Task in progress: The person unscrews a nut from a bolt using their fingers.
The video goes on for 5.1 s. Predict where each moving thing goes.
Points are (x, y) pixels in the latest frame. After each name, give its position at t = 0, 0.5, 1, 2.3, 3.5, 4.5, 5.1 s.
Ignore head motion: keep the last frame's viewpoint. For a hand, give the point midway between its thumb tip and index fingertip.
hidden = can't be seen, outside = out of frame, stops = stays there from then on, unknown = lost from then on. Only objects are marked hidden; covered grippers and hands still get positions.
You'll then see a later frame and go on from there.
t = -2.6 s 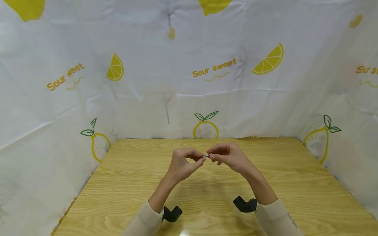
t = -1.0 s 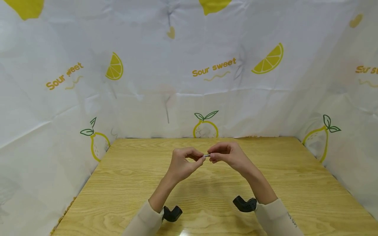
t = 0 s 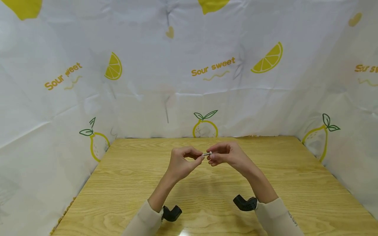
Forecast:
silver metal bolt: (206, 154) (206, 155) (205, 154) (206, 153) (194, 160) (194, 166) (194, 165)
left hand: (208, 157) (208, 158) (208, 157) (207, 157) (196, 162) (196, 166) (196, 167)
right hand: (213, 154) (214, 154) (213, 153) (217, 152) (219, 150) (215, 153) (213, 164)

